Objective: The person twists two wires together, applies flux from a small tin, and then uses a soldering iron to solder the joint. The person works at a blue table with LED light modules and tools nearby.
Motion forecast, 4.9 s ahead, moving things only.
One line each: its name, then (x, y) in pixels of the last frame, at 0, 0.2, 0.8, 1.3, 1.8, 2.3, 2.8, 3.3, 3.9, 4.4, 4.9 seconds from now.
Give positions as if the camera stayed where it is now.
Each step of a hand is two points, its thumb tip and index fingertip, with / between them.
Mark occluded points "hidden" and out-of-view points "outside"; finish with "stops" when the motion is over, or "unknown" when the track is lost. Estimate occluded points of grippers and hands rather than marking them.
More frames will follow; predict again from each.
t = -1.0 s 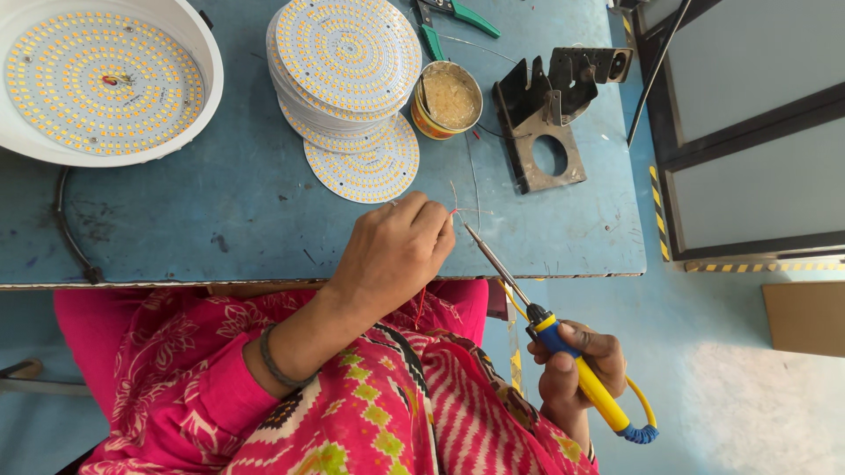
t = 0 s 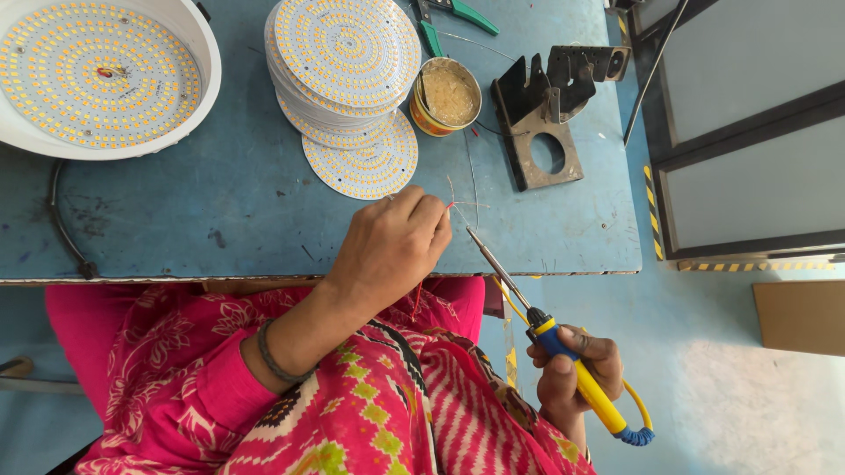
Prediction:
yellow and blue soldering iron: (549, 335) (553, 337) (572, 314) (565, 314) (581, 332) (534, 332) (535, 332) (541, 335) (537, 333) (540, 337) (573, 335)
red wire with twisted leads: (449, 206) (447, 204) (412, 203) (409, 205) (432, 231) (435, 231) (434, 233) (430, 227) (430, 226) (427, 220) (414, 227)
left hand: (448, 215)/(430, 224) (446, 216)/(429, 222) (408, 208)/(396, 209) (404, 211)/(392, 212) (433, 243)/(417, 248) (435, 243)/(416, 250) (435, 242)/(415, 250) (430, 238)/(412, 247) (431, 237)/(412, 248) (426, 231)/(407, 243) (411, 239)/(397, 242)
right hand: (564, 357)/(570, 338) (572, 362)/(575, 341) (596, 322)/(585, 314) (593, 324)/(583, 315) (612, 352)/(595, 336) (552, 361)/(555, 335) (554, 360)/(557, 336) (558, 361)/(562, 339) (552, 359)/(556, 339) (553, 361)/(559, 342) (599, 359)/(586, 342)

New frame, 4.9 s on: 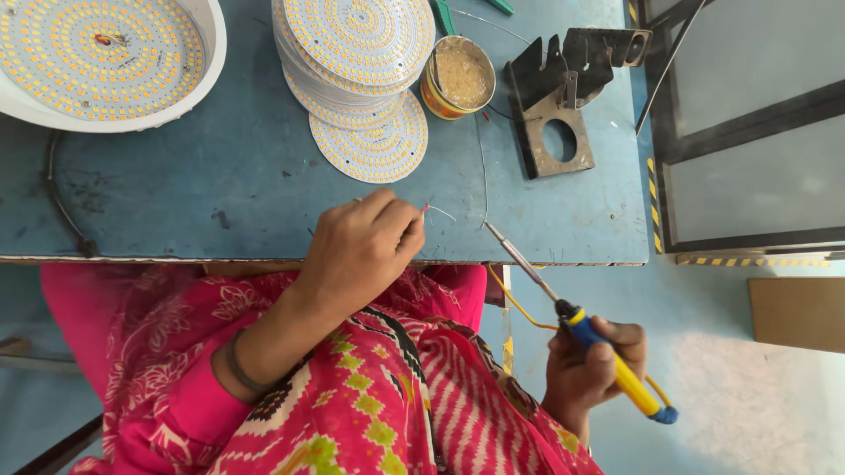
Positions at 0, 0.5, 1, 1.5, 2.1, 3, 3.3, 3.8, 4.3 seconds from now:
yellow and blue soldering iron: (581, 325) (601, 328) (589, 322) (558, 333) (556, 327) (552, 321) (552, 317) (554, 318) (552, 311)
red wire with twisted leads: (425, 208) (432, 207) (426, 205) (429, 218) (432, 222) (430, 230) (427, 227) (424, 232) (372, 213)
left hand: (422, 220)/(407, 224) (421, 211)/(412, 207) (415, 205)/(423, 212) (419, 214)/(426, 223) (422, 218)/(430, 223) (422, 225)/(426, 234) (418, 224)/(428, 229) (417, 226)/(423, 233) (378, 216)/(393, 224)
right hand: (607, 349)/(593, 332) (634, 349)/(613, 334) (625, 347)/(599, 332) (590, 359)/(580, 332) (588, 356)/(579, 329) (582, 348)/(572, 324) (581, 346)/(568, 321) (583, 349)/(568, 322) (579, 340)/(559, 317)

